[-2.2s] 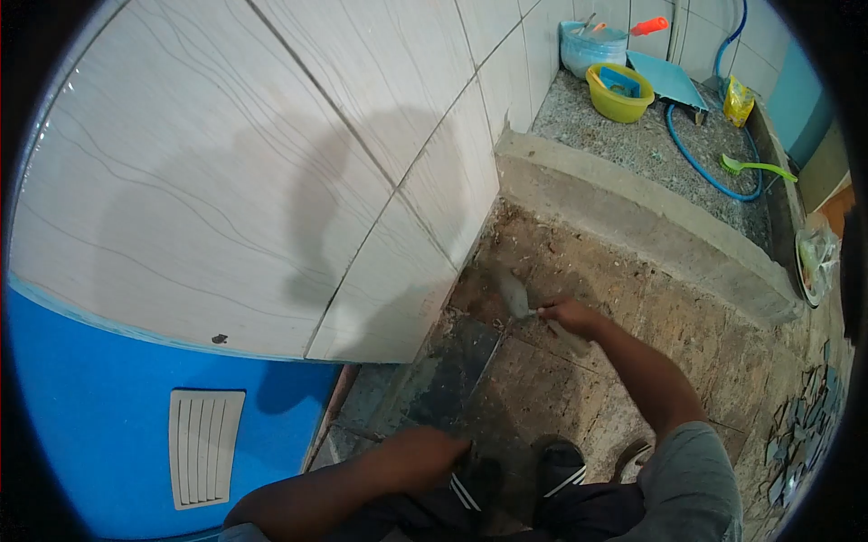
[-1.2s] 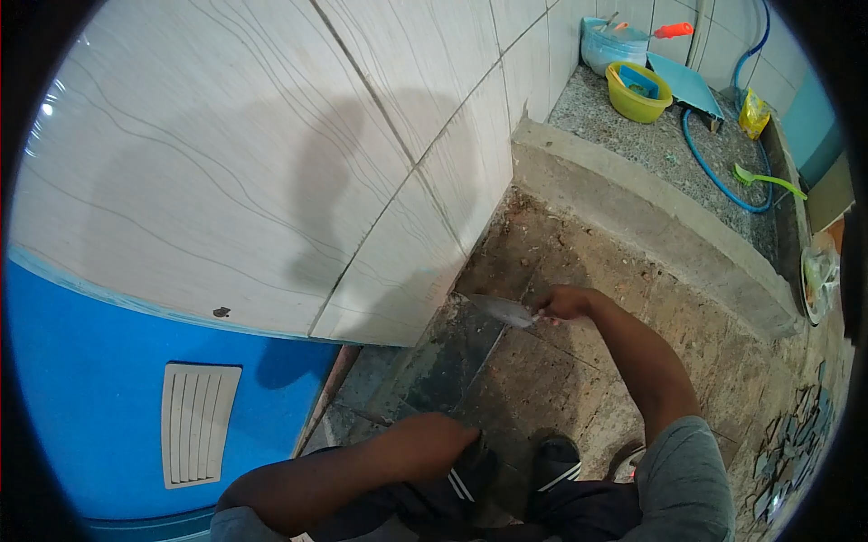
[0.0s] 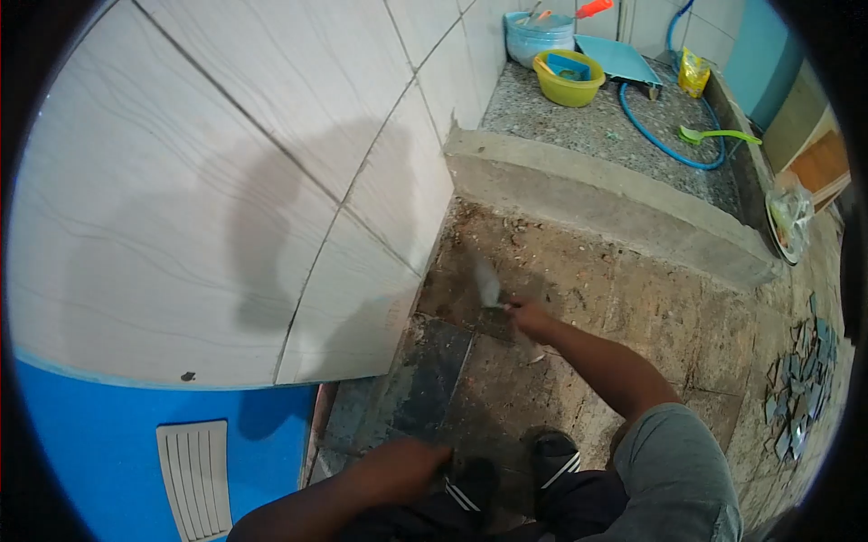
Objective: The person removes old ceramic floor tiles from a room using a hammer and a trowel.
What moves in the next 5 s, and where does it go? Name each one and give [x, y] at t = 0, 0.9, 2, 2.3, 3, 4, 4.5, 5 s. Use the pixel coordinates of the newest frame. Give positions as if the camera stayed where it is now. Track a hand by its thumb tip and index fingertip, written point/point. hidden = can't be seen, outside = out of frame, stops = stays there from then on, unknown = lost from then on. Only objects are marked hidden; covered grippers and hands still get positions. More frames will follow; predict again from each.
pointed steel trowel: [494, 297] [456, 261] [620, 340] [673, 370] [685, 349] [682, 344] [662, 349] [516, 376]
steel chisel with black hand guard: [448, 461] [405, 449] [395, 451] [398, 445] [404, 434] [432, 458] [447, 467] [457, 484]
left hand: [435, 478]/[439, 462] [432, 464]/[435, 448] [450, 466]/[451, 457] [436, 469]/[436, 462] [450, 459]/[451, 448] [451, 463]/[454, 434] [469, 486]/[483, 466] [482, 511]/[499, 499]
right hand: [507, 310]/[503, 306] [465, 271]/[465, 265] [636, 357]/[629, 345] [683, 385]/[680, 380] [695, 366]/[700, 356] [672, 404]/[702, 398] [684, 381]/[692, 367] [545, 403]/[552, 381]

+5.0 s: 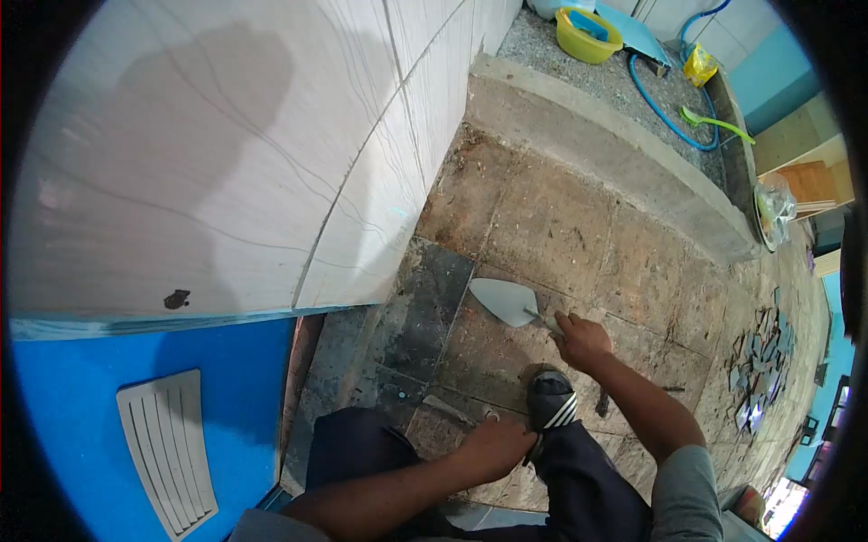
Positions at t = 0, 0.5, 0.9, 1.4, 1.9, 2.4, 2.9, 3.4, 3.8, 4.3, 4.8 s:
pointed steel trowel: [523, 309] [535, 265] [501, 276] [481, 315] [455, 318] [589, 365] [689, 396] [686, 414] [677, 420] stops
orange and black claw hammer: [624, 393] [624, 393] [624, 393] [624, 393] [624, 393] [624, 393] [624, 393] [624, 393] [638, 395] [630, 420] [624, 438]
steel chisel with black hand guard: [477, 425] [473, 447] [466, 458] [456, 465] [474, 488] hidden hidden hidden outside [503, 412] [487, 379]
large triangular tile piece: hidden [444, 267] [438, 273] [421, 294] [418, 299] [576, 340] [778, 433] hidden hidden hidden hidden
left hand: [509, 453]/[523, 438] [515, 481]/[513, 474] [505, 495]/[504, 489] [489, 505]/[492, 497] [515, 516]/[516, 508] outside outside outside outside [510, 421]/[522, 409] [505, 392]/[510, 382]
right hand: [555, 338]/[560, 316] [558, 309]/[567, 287] [529, 314]/[533, 293] [497, 356]/[512, 335] [477, 355]/[488, 334] [604, 409]/[616, 390] [678, 431]/[684, 430] [669, 427]/[686, 421] [649, 413]/[652, 399] [633, 440]/[643, 425] [617, 450]/[619, 448]

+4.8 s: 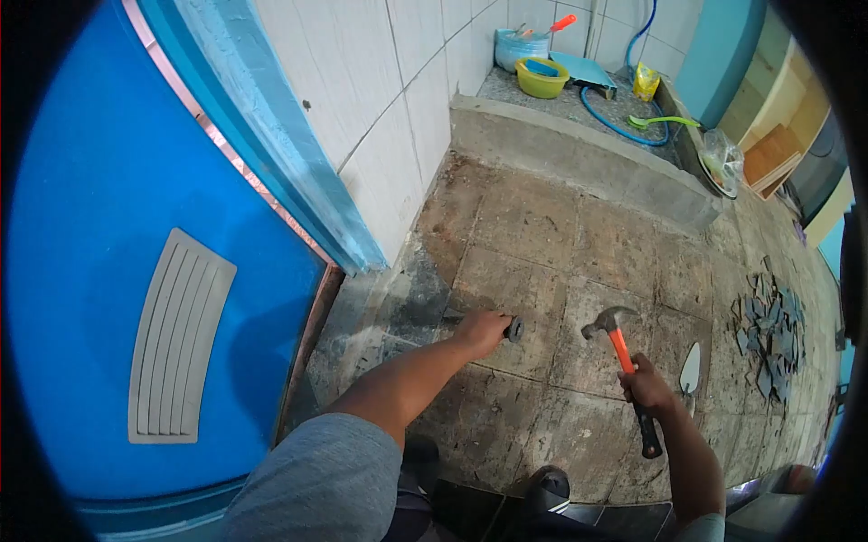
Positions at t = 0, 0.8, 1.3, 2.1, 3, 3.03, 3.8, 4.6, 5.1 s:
orange and black claw hammer: [627, 366] [544, 366] [603, 384] [632, 389] [633, 407] [620, 407] [638, 410] [558, 399] [549, 400]
steel chisel with black hand guard: [480, 324] [484, 327] [486, 317] [485, 327] [480, 346] [481, 346] [477, 357] [454, 352] [486, 338]
angular brown tile shard: hidden hidden hidden hidden hidden hidden hidden [419, 323] [481, 311]
left hand: [498, 336]/[502, 327] [497, 339]/[503, 331] [503, 324]/[503, 320] [505, 335]/[502, 328] [496, 355]/[497, 352] [496, 354]/[497, 351] [495, 367]/[493, 362] [465, 366]/[463, 365] [494, 350]/[505, 339]
right hand: [622, 374]/[624, 374] [540, 361]/[536, 368] [594, 374]/[588, 375] [631, 377]/[618, 381] [641, 395]/[625, 398] [621, 396]/[608, 399] [650, 396]/[631, 404] [560, 391]/[547, 401] [550, 390]/[540, 399]

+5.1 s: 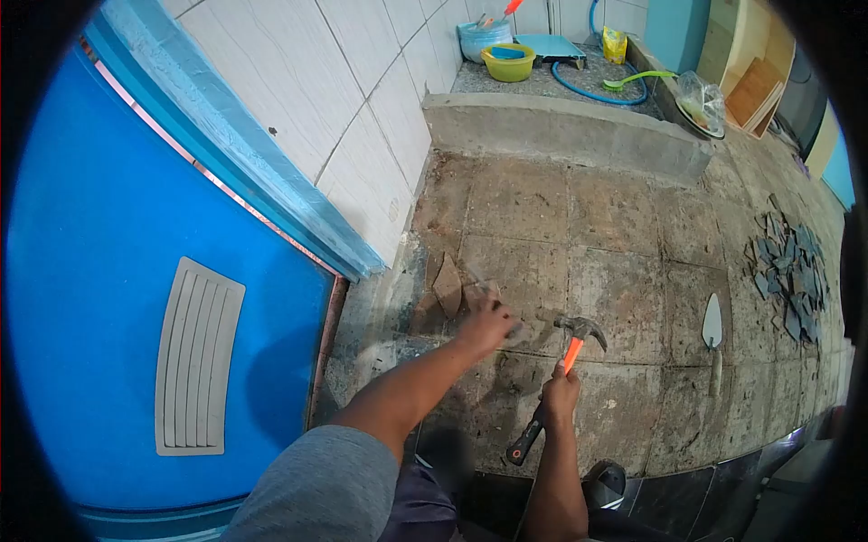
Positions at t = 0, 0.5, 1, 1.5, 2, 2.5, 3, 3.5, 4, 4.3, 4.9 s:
orange and black claw hammer: [563, 373] [562, 365] [583, 367] [558, 365] [579, 375] [547, 371] [505, 373] [582, 361] [511, 380] [583, 361] [525, 375]
steel chisel with black hand guard: [488, 320] [480, 291] [498, 302] [452, 315] [451, 315] [455, 322] [447, 320] [447, 325] stops
angular brown tile shard: [480, 294] [511, 311] [544, 329] stops
left hand: [498, 329]/[508, 317] [493, 298]/[494, 276] [509, 313]/[515, 300] [462, 326]/[472, 310] [460, 325]/[468, 312] [466, 334]/[475, 321] [464, 326]/[464, 316] [460, 332]/[463, 315] [464, 333]/[463, 323] stops
right hand: [561, 362]/[553, 373] [558, 354]/[551, 367] [581, 353]/[573, 367] [558, 356]/[550, 367] [581, 365]/[573, 367] [545, 361]/[541, 367] [494, 377]/[497, 382] [581, 347]/[575, 352] [502, 379]/[503, 385] [577, 347]/[574, 354] [517, 369]/[519, 375]

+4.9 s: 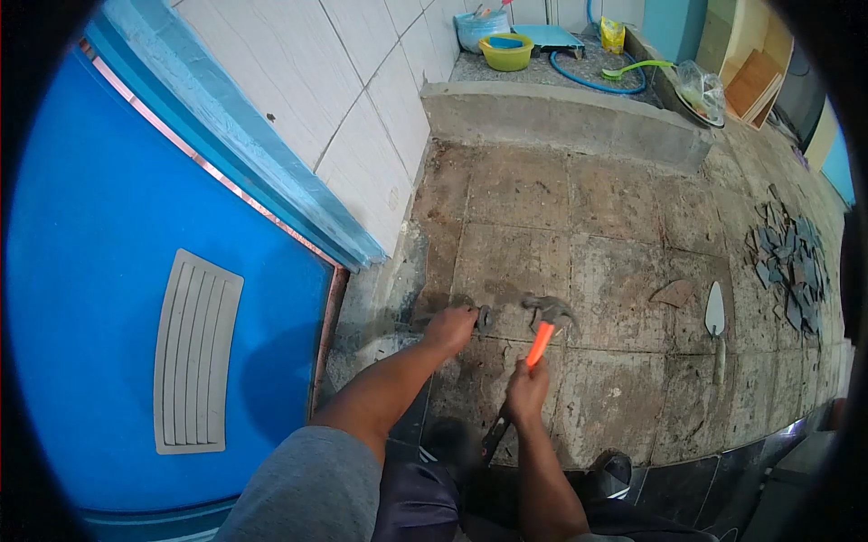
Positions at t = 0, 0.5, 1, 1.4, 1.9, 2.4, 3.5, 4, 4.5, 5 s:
orange and black claw hammer: [530, 363] [638, 350] [564, 353] [510, 370] [552, 350] [619, 334] [536, 329] [560, 333] [530, 349] [579, 336]
steel chisel with black hand guard: [452, 320] [452, 306] [454, 300] [451, 301] [482, 323] [461, 281] [466, 275] [465, 277] [457, 314] [452, 302]
left hand: [468, 326]/[472, 314] [462, 316]/[469, 302] [466, 308]/[469, 298] [467, 309]/[467, 302] [493, 335]/[505, 322] [479, 291]/[479, 284] [487, 283]/[483, 278] [487, 285]/[483, 276] [472, 327]/[481, 313] [467, 313]/[470, 298]
right hand: [521, 358]/[523, 364] [647, 334]/[630, 337] [561, 342]/[553, 350] [500, 366]/[500, 373] [544, 339]/[541, 346] [627, 319]/[612, 324] [531, 314]/[530, 324] [557, 319]/[557, 327] [524, 340]/[523, 341] [580, 322]/[572, 330]

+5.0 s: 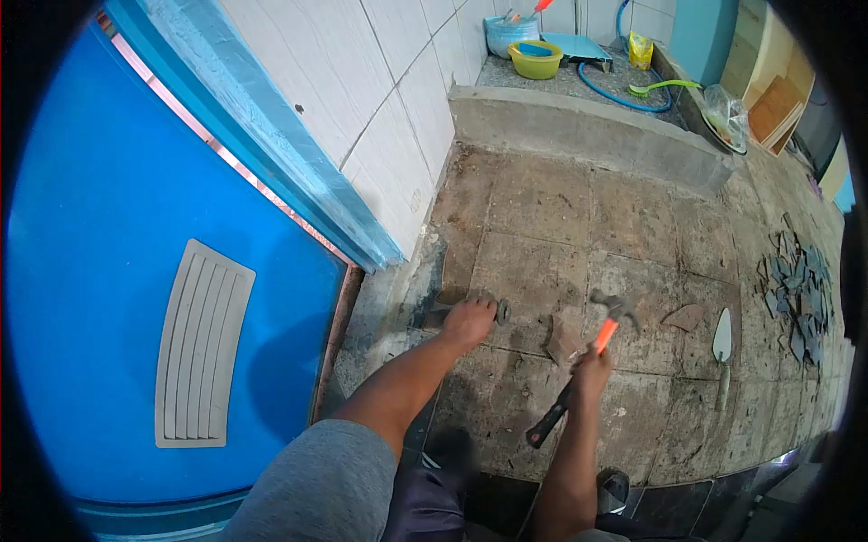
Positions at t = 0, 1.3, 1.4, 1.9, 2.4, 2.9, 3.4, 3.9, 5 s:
pointed steel trowel: [723, 354] [723, 354] [723, 354] [723, 354] [723, 354] [723, 354] [722, 351] [579, 312] [443, 326]
orange and black claw hammer: [591, 355] [510, 377] [518, 381] [508, 383] [538, 381] [581, 394] [623, 405] stops
steel chisel with black hand guard: [468, 312] [463, 321] [460, 318] [454, 318] [515, 312] [614, 307] [592, 352] [624, 468] [464, 447]
left hand: [482, 324]/[487, 309] [473, 328]/[480, 314] [471, 328]/[476, 314] [463, 333]/[469, 312] [511, 333]/[511, 328] [594, 369]/[596, 362] [615, 396]/[612, 387] [666, 493]/[681, 459] [528, 480]/[523, 473]
right hand: [595, 342]/[586, 348] [510, 367]/[503, 375] [522, 368]/[514, 375] [504, 368]/[495, 378] [540, 360]/[532, 374] [634, 379]/[628, 388] [721, 388]/[737, 378] [609, 341]/[612, 324] [471, 348]/[478, 342]

